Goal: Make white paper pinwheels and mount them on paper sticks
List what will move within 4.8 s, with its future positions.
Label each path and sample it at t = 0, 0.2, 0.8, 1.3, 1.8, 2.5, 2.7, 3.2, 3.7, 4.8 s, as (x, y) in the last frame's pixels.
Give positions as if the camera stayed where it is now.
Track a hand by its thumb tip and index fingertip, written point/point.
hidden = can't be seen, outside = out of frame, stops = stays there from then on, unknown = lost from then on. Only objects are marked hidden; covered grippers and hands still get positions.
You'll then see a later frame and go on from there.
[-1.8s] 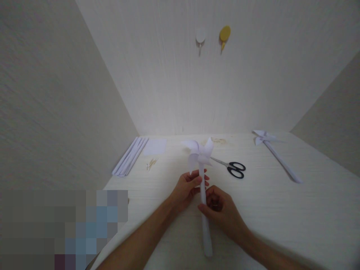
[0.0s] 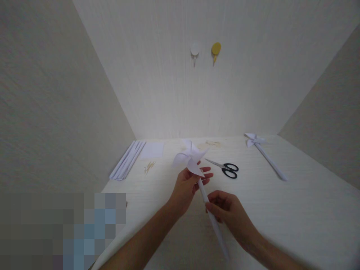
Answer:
white paper pinwheel on a stick: (203, 191) (200, 192) (202, 193) (197, 177) (200, 172) (206, 181) (204, 180) (202, 176) (195, 190) (209, 186)
left hand: (203, 171)/(202, 163) (202, 169)/(202, 167) (213, 177)/(216, 169) (204, 169)/(209, 161) (199, 175)/(205, 157) (200, 183)/(208, 167) (201, 183)/(208, 165) (201, 180)/(209, 173) (204, 172)/(205, 177) (218, 195)/(217, 190)
right hand: (202, 204)/(205, 206) (211, 196)/(216, 201) (215, 162)/(211, 163) (217, 165)/(212, 167) (222, 173)/(219, 185) (221, 187)/(211, 190) (221, 183)/(213, 191) (222, 176)/(213, 188) (211, 172)/(209, 169) (208, 208)/(219, 213)

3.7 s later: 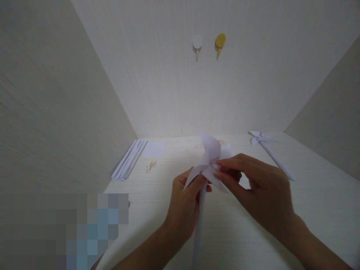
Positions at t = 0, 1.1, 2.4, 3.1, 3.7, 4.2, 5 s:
white paper pinwheel on a stick: (202, 195) (215, 187) (210, 179) (249, 143) (254, 153) (268, 153) (293, 158)
white paper pinwheel on a stick: (271, 154) (271, 154) (271, 154) (271, 154) (271, 154) (283, 152) (311, 158)
left hand: (209, 173)/(211, 178) (223, 196)/(222, 190) (217, 189)/(217, 189) (213, 187)/(215, 186) (214, 192)/(216, 187) (215, 192)/(217, 187) (217, 194)/(220, 190)
right hand: (218, 173)/(216, 170) (213, 209)/(224, 214) (215, 209)/(221, 209) (257, 163)/(260, 165) (262, 163)/(265, 167) (279, 162)/(284, 165) (257, 167)/(257, 168)

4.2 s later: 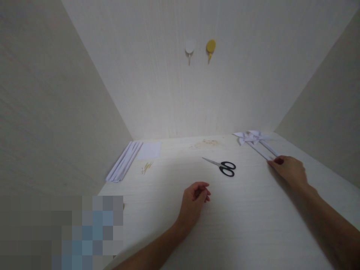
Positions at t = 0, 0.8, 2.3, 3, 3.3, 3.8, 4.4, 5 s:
white paper pinwheel on a stick: (259, 152) (279, 156) stops
white paper pinwheel on a stick: (272, 151) (295, 156) stops
left hand: (208, 192)/(210, 186) (210, 193)/(212, 189) (156, 156)/(155, 152) (156, 156)/(150, 157) (151, 156)/(150, 159) (154, 158)/(150, 159) (154, 158)/(151, 158) (154, 158)/(153, 155)
right hand: (269, 161)/(274, 164) (248, 166)/(248, 167) (214, 188)/(218, 195) stops

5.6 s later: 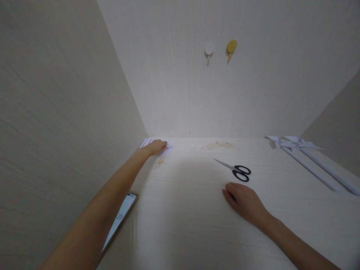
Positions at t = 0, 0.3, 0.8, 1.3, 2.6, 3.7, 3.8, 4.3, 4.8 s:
square sheet of white paper: (168, 147) (168, 147) (168, 146) (207, 132) (212, 187) (205, 179) (204, 179) (205, 182) (208, 184)
left hand: (166, 147)/(164, 149) (166, 146)/(165, 147) (166, 144)/(165, 145) (195, 127)/(185, 133) (204, 174)/(200, 180) (196, 167)/(192, 174) (196, 168)/(193, 173) (201, 173)/(201, 173) (207, 180)/(208, 179)
right hand: (224, 190)/(229, 198) (224, 190)/(229, 198) (224, 189)/(229, 198) (226, 178)/(226, 185) (220, 180)/(219, 185) (222, 188)/(216, 188) (222, 190)/(215, 189) (217, 192)/(218, 194) (220, 185)/(217, 187)

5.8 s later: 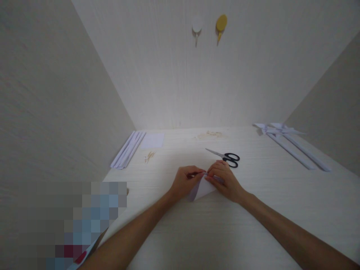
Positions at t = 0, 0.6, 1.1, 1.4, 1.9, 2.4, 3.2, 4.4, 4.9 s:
square sheet of white paper: (204, 187) (204, 187) (203, 187) (203, 187) (203, 187) (203, 187) (203, 184) (210, 179) (210, 179)
right hand: (206, 177)/(209, 181) (207, 175)/(210, 181) (207, 175)/(211, 181) (207, 175)/(211, 181) (207, 174)/(211, 180) (207, 174)/(210, 180) (207, 174)/(211, 174) (205, 175)/(204, 173) (205, 175)/(204, 173)

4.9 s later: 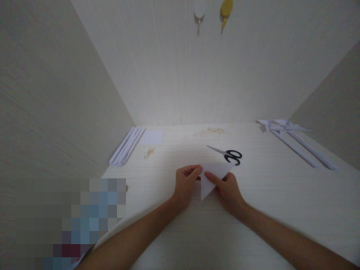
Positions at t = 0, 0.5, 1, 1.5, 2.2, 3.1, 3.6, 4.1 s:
square sheet of white paper: (211, 177) (212, 176) (212, 176) (211, 177) (211, 177) (212, 177) (208, 172) (206, 171)
right hand: (206, 173)/(205, 171) (206, 172)/(205, 171) (206, 172)/(206, 174) (206, 172)/(206, 173) (206, 172)/(207, 173) (206, 172)/(206, 173) (206, 173)/(203, 172) (212, 168)/(214, 182)

